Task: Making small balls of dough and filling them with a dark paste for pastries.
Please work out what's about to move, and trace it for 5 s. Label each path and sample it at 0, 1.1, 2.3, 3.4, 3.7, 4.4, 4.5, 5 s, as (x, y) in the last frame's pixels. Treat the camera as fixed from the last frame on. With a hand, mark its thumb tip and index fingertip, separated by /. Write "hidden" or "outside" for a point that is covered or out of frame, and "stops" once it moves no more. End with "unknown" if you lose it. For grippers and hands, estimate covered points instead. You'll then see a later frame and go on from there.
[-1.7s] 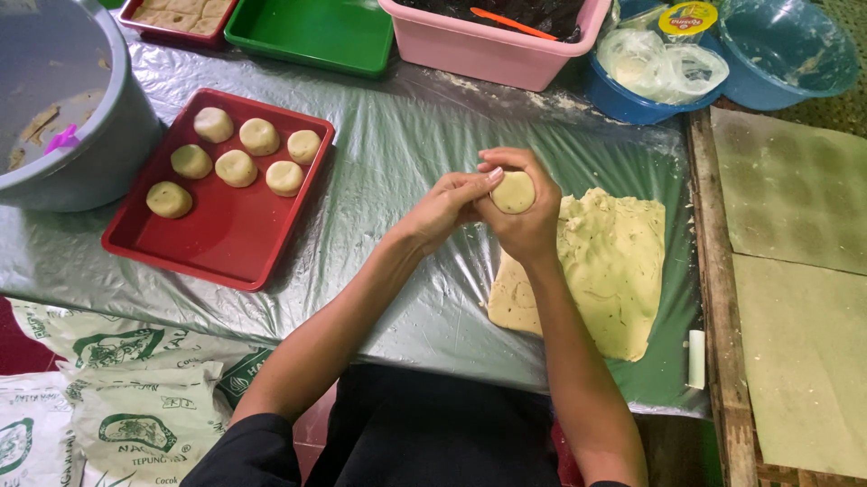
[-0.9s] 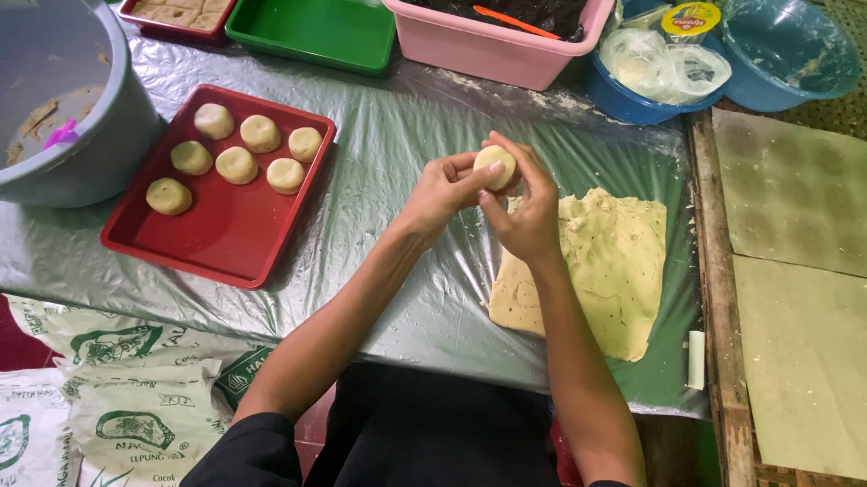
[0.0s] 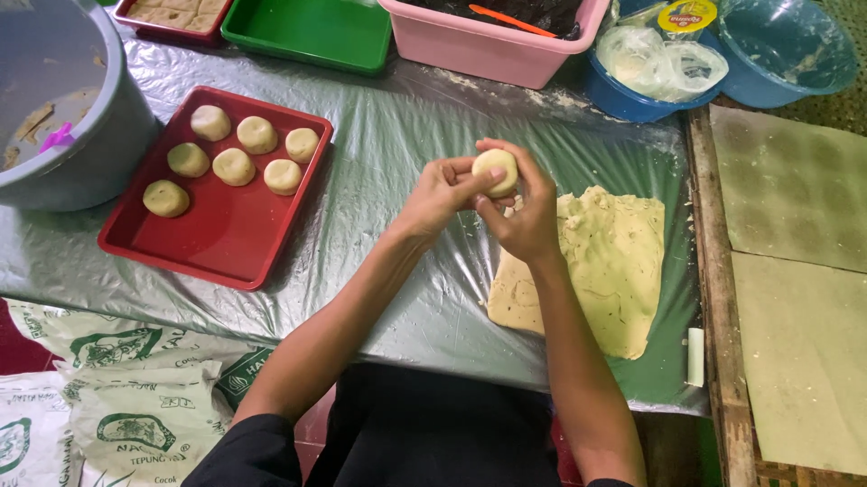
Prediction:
round shaped dough ball: (494, 172) (480, 172) (492, 184) (494, 185) (499, 183) (510, 183) (496, 172) (485, 181)
left hand: (505, 171)/(507, 168) (497, 173)/(488, 153) (502, 197)/(489, 131) (496, 182)/(482, 130) (507, 200)/(495, 138) (496, 176)/(488, 142) (482, 153)/(479, 129) (502, 185)/(496, 158)

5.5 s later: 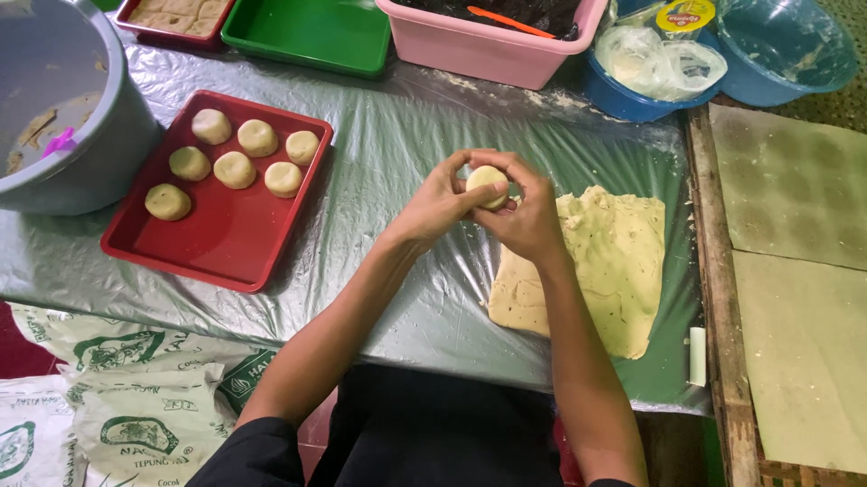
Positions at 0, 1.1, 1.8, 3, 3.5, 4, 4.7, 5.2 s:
round shaped dough ball: (488, 187) (474, 173) (477, 159) (472, 181) (471, 183) (470, 178) (484, 181) (490, 185)
left hand: (501, 186)/(494, 153) (475, 147)/(488, 151) (493, 167)/(492, 161) (509, 206)/(502, 178) (508, 204)/(492, 185) (467, 178)/(472, 130) (497, 174)/(485, 130) (501, 188)/(486, 133)
right hand: (462, 201)/(471, 161) (459, 197)/(483, 153) (474, 187)/(494, 135) (463, 194)/(454, 167) (475, 181)/(467, 153) (452, 211)/(463, 147) (466, 192)/(475, 152) (465, 191)/(476, 159)

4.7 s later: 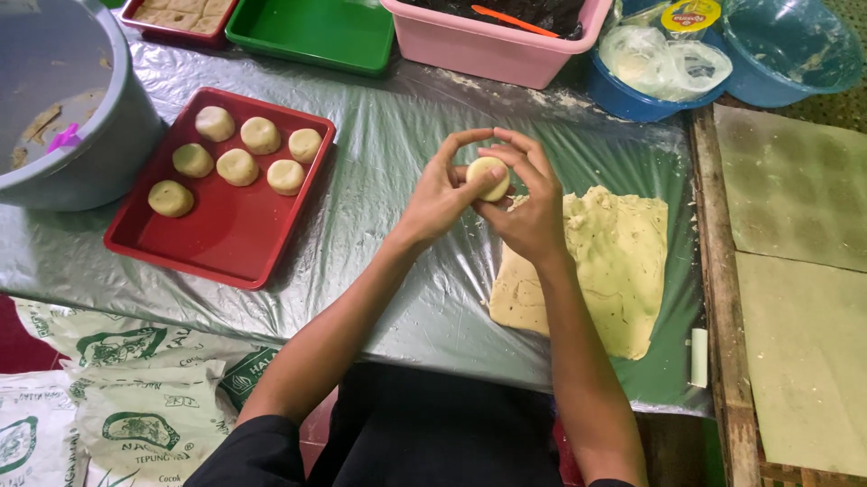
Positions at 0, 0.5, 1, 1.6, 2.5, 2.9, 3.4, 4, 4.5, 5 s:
round shaped dough ball: (488, 179) (493, 182) (488, 182) (490, 186) (227, 178) (211, 197) (203, 195) (214, 207) stops
left hand: (501, 172)/(489, 127) (504, 186)/(490, 131) (497, 182)/(486, 128) (494, 178)/(483, 134) (486, 175)/(502, 182) (511, 191)/(519, 204) (513, 198)/(517, 210) (515, 210)/(514, 201) (553, 247)/(552, 220) (569, 223)/(574, 209)
right hand: (469, 190)/(479, 149) (468, 188)/(480, 157) (462, 201)/(476, 158) (471, 201)/(479, 161) (243, 213)/(195, 158) (233, 203)/(209, 187) (224, 204)/(210, 185) (512, 185)/(502, 147) (640, 201)/(654, 188) (585, 197)/(579, 188)

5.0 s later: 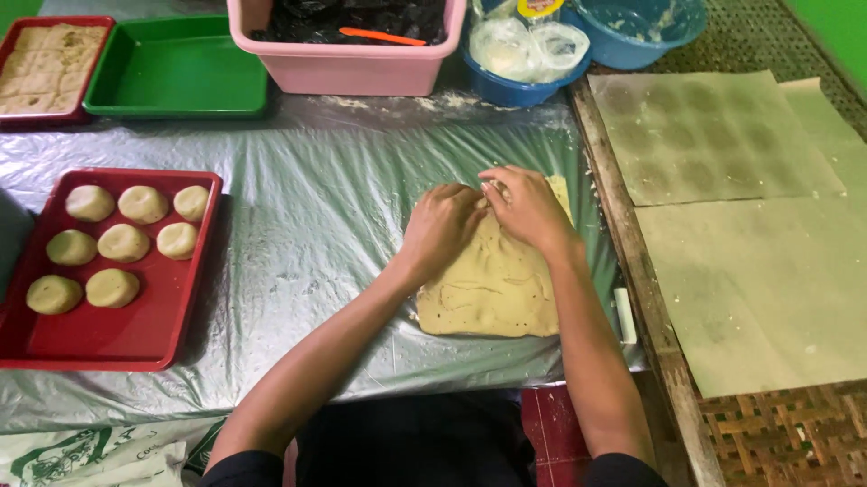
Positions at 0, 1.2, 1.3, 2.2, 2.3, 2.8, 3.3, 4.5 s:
small lump of yellow dough: hidden hidden hidden (462, 172) (443, 178) (432, 226) (429, 213) hidden
left hand: (479, 216)/(482, 201) (453, 185)/(441, 205) (458, 191)/(444, 202) (398, 149)/(446, 172) (393, 152)/(441, 165) (454, 186)/(456, 203) (436, 164)/(429, 208) (390, 158)/(476, 178)
right hand: (488, 189)/(482, 181) (456, 180)/(473, 204) (459, 175)/(474, 202) (499, 144)/(476, 137) (460, 166)/(449, 146) (432, 205)/(442, 144) (441, 202)/(448, 159) (520, 150)/(505, 197)

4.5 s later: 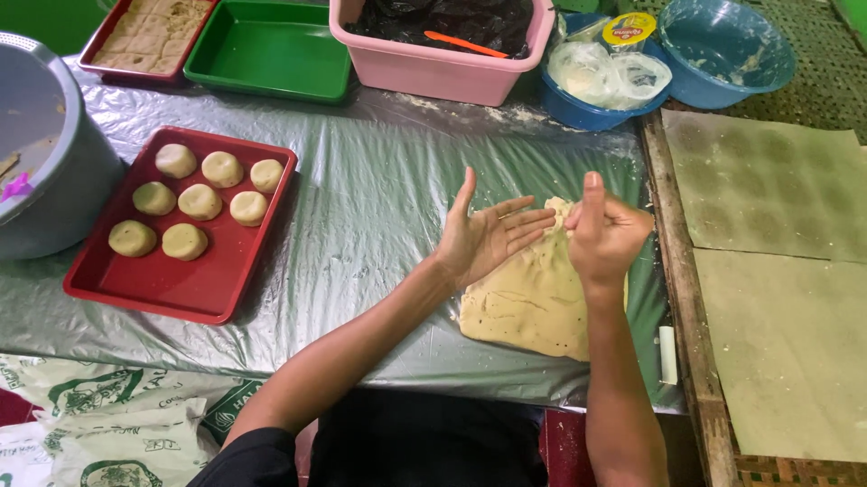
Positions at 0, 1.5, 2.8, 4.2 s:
left hand: (461, 166)/(537, 198) (519, 188)/(500, 234) (501, 236)/(502, 238) (486, 194)/(491, 215)
right hand: (592, 177)/(567, 221) (538, 201)/(518, 186) (495, 229)/(493, 220) (501, 235)/(518, 222)

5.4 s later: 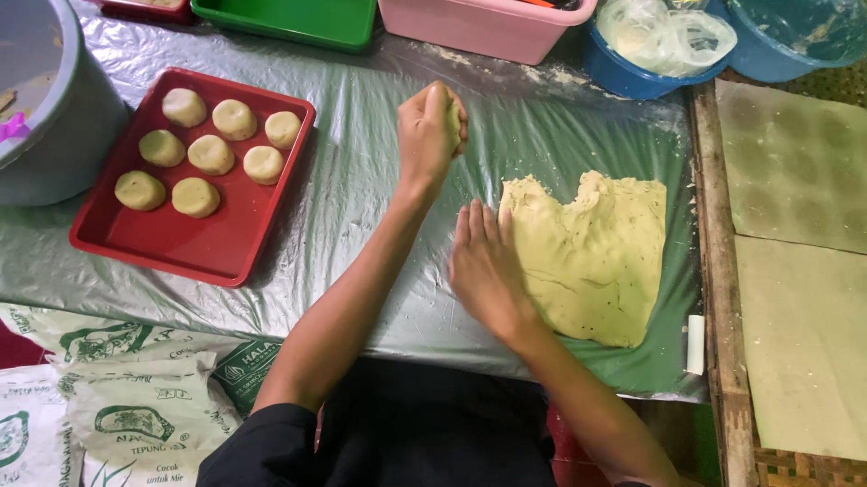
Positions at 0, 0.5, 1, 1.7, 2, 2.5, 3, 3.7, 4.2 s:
small lump of yellow dough: (451, 122) (459, 127) (457, 131) (462, 131) (462, 131) (462, 130) (465, 135) (475, 143) (472, 136)
left hand: (442, 90)/(461, 119) (448, 95)/(466, 123) (448, 97)/(467, 124) (459, 106)/(474, 125) (459, 106)/(476, 126) (460, 107)/(476, 126) (464, 111)/(479, 131) (476, 120)/(486, 138) (492, 121)/(493, 146)
right hand: (454, 252)/(470, 209) (482, 227)/(467, 214) (556, 203)/(545, 195) (469, 292)/(478, 296) (475, 255)/(475, 253) (471, 265)/(467, 260) (525, 191)/(522, 183) (516, 201)/(527, 190) (515, 198)/(533, 193)

